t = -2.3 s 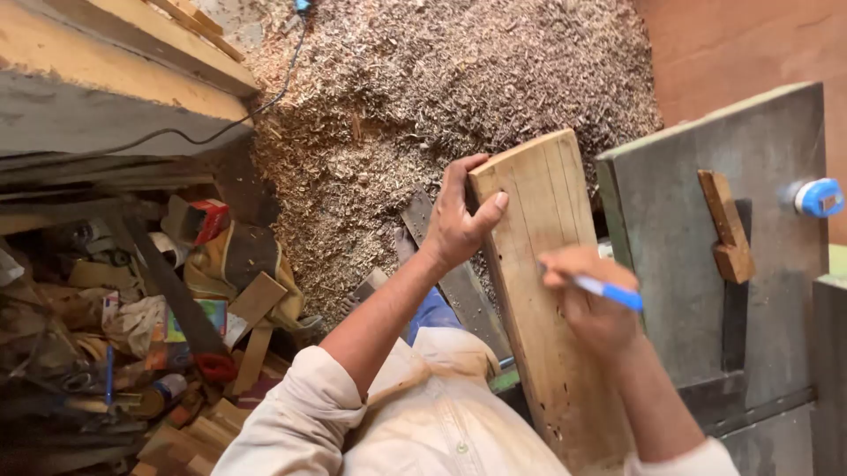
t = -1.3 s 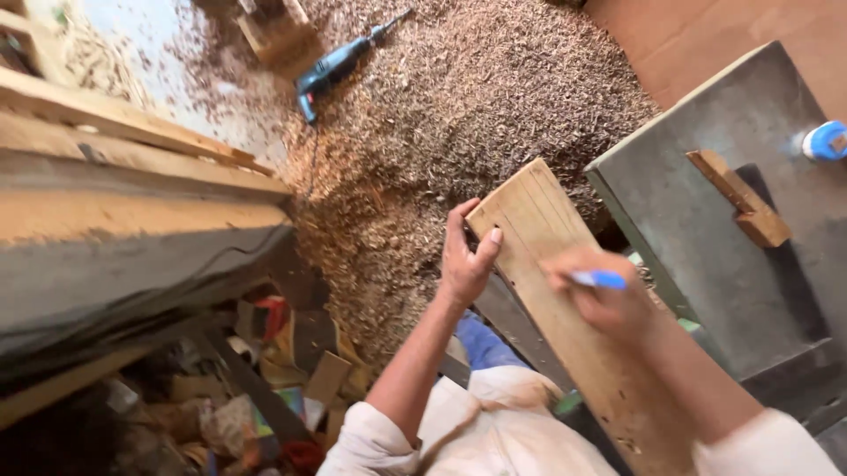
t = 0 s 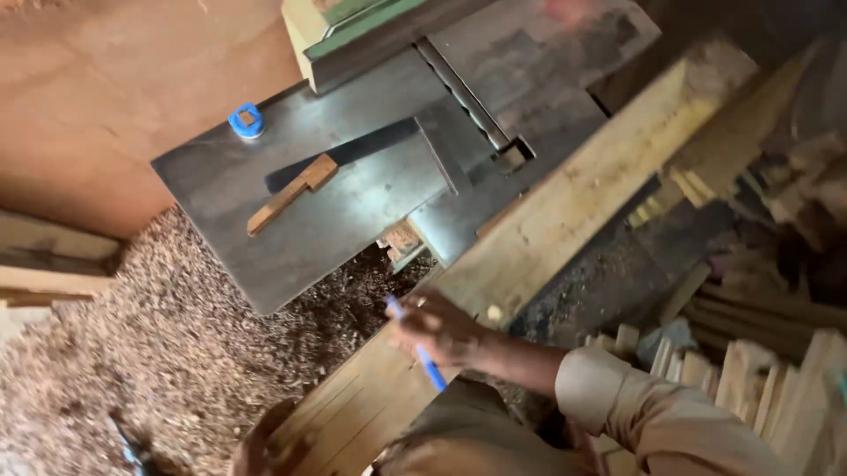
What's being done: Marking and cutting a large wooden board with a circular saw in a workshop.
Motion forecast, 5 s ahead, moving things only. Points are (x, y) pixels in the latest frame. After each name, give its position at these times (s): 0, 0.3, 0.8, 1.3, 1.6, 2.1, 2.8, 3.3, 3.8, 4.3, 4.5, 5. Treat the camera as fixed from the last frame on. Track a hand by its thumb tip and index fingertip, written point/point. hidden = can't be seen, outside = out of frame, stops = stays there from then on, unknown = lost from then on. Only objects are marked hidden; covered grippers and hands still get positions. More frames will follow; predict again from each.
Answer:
long wooden board: (510, 258) (520, 257) (526, 257) (556, 279) (524, 289) (545, 293) (545, 296) (511, 307) (474, 357) stops
blue ballpoint pen: (417, 344) (438, 432) outside (392, 446) (412, 465) outside outside (547, 436) (190, 243) (214, 218) (246, 216) (262, 216)
wooden marking gauge: (294, 193) (294, 193) (294, 193) (294, 193) (294, 193) (294, 193) (294, 193) (294, 193) (294, 193) (329, 198) (451, 250) outside
left hand: (305, 420)/(279, 402) (323, 414)/(315, 371) (374, 459)/(369, 406) (404, 461)/(341, 386) (361, 442)/(345, 379) outside/(408, 434) outside/(379, 423) outside/(297, 419) (218, 246)/(236, 237) (235, 209)/(240, 206) (260, 226)/(269, 208) (421, 357)/(412, 347)
right hand: (394, 345)/(397, 336) (406, 404)/(425, 391) (391, 474)/(400, 438) (380, 416)/(349, 408) (402, 440)/(387, 436) outside (426, 447)/(399, 425) (527, 397)/(507, 375) (245, 266)/(245, 266) (339, 212)/(356, 207) (440, 266)/(438, 267) outside

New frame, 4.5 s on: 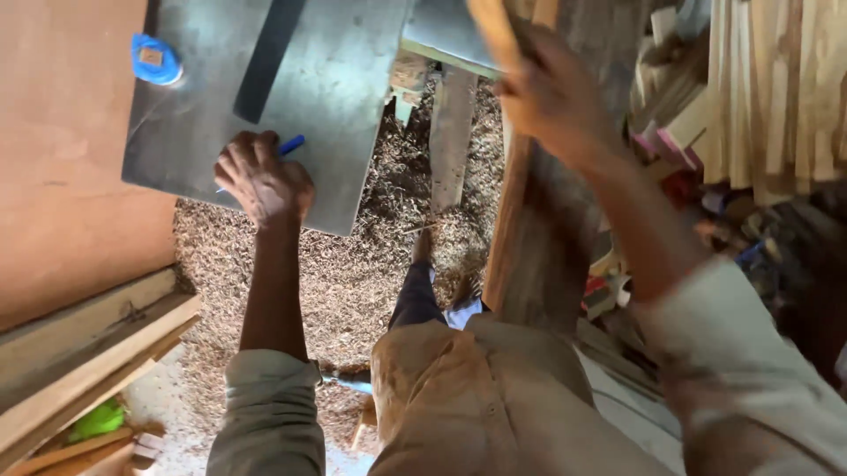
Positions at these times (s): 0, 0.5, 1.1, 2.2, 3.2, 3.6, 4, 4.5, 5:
wooden marking gauge: (503, 37) (544, 296) (536, 328) (542, 259) (539, 273) (545, 254) (544, 281) (561, 223) (554, 229)
left hand: (281, 162)/(273, 139) (516, 175)/(495, 172) (504, 174)/(503, 189) (501, 170)/(506, 180) (495, 166)/(489, 176) (497, 174)/(493, 181) (497, 168)/(493, 178) (492, 165)/(491, 175) (491, 159)/(490, 180)
right hand: (503, 66)/(494, 71) (556, 308)/(560, 290) (545, 312)/(568, 295) (538, 285)/(565, 267) (545, 266)/(566, 255) (552, 263)/(576, 245) (553, 270)/(572, 267) (550, 240)/(579, 231) (542, 254)/(565, 232)

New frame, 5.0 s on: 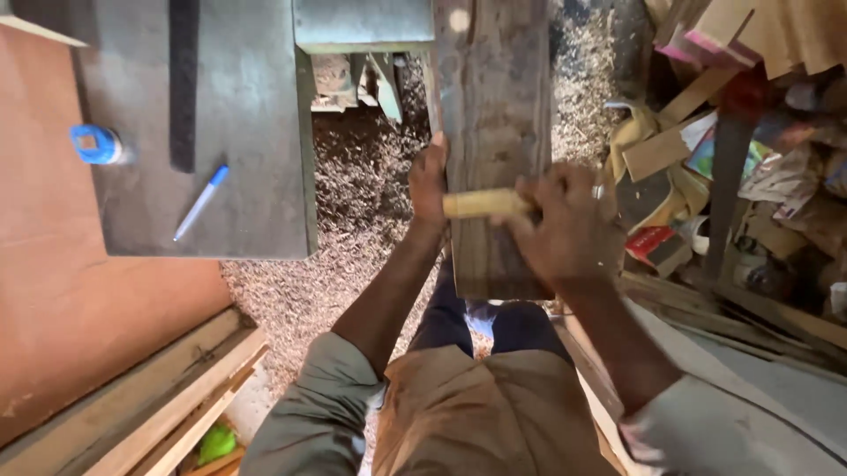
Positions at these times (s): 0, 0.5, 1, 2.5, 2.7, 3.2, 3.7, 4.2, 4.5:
long wooden board: (494, 86) (494, 86) (494, 86) (472, 65) (478, 109) (490, 140) stops
blue ballpoint pen: (201, 202) (201, 202) (210, 194) (514, 187) (519, 197) (521, 269) (530, 336) (511, 223) (516, 299)
wooden marking gauge: (500, 204) (505, 147) (265, 118) (319, 166) stops
left hand: (436, 141)/(449, 163) (402, 160)/(431, 155) (216, 211)/(193, 207) (551, 276)/(496, 258) (561, 283)/(510, 256) stops
right hand: (505, 234)/(525, 201) (494, 164)/(526, 128) (283, 161)/(299, 143) (506, 207)/(505, 195) (504, 212)/(503, 199) (496, 257)/(494, 249) (502, 292)/(502, 286) (497, 237)/(500, 234) (503, 279)/(502, 275)

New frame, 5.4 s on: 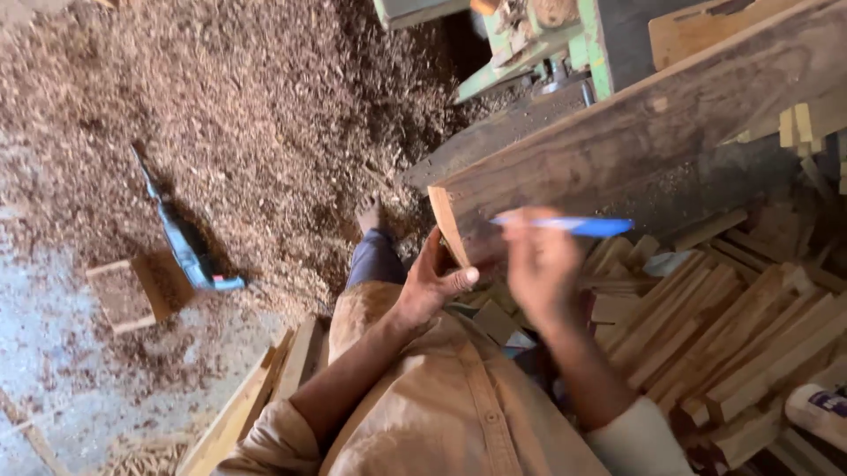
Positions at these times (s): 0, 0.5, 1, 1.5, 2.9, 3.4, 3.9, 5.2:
long wooden board: (675, 132) (675, 132) (675, 132) (675, 132) (675, 132) (675, 132) (675, 132) (731, 98)
blue ballpoint pen: (565, 225) (575, 223) (618, 198) (506, 261) (544, 262) hidden hidden (642, 254)
left hand: (475, 270)/(453, 218) (470, 268)/(448, 218) (463, 268)/(446, 231) (444, 260)/(435, 237) (427, 257)/(424, 244) (433, 236)/(429, 227) (423, 239)/(422, 229) (481, 223)/(436, 175)
right hand: (516, 221)/(514, 214) (535, 215)/(540, 211) (557, 206)/(555, 205) (507, 229)/(506, 231) (505, 251)/(501, 249) unknown

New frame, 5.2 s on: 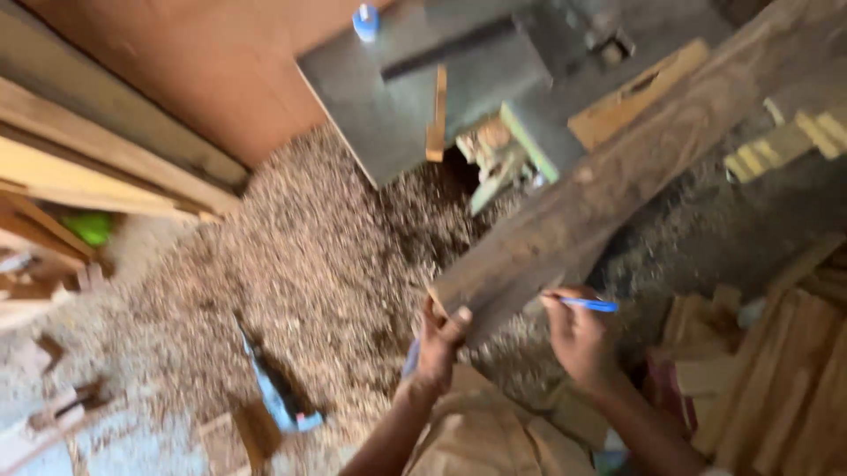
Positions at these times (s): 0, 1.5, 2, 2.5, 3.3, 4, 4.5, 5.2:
long wooden board: (648, 159) outside stops
blue ballpoint pen: (580, 301) (473, 60) stops
wooden marking gauge: (437, 115) (442, 83) (796, 68) (824, 9) outside outside outside outside
right hand: (548, 298)/(548, 291) (434, 117)/(449, 115) (770, 89)/(774, 82) (773, 57)/(787, 46) (829, 43)/outside outside outside (826, 44)/outside

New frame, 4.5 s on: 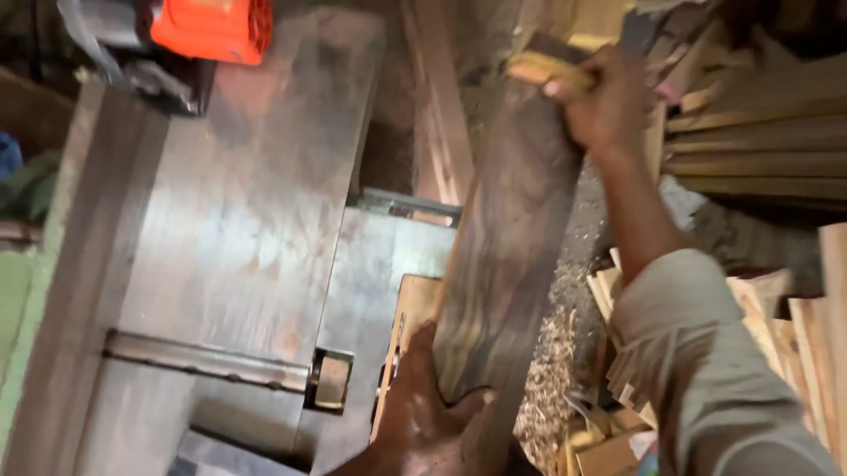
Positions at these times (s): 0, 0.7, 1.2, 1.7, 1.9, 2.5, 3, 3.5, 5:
blue ballpoint pen: outside outside outside outside outside outside outside outside (557, 102)
wooden marking gauge: (556, 73) (534, 165) (545, 82) (560, 40) (513, 192) (433, 269) (326, 322) (215, 473) outside
left hand: (490, 399)/(428, 322) (489, 395)/(428, 320) (484, 390)/(427, 319) (485, 383)/(427, 308) (478, 382)/(425, 312) (477, 347)/(436, 297) outside outside (463, 333)/(417, 340)
right hand: (552, 94)/(585, 82) (537, 176)/(564, 161) (544, 111)/(580, 90) (552, 62)/(590, 46) (524, 205)/(542, 188) (473, 73)/(482, 57) (372, 338)/(351, 300) outside/(230, 448) (530, 143)/(525, 137)

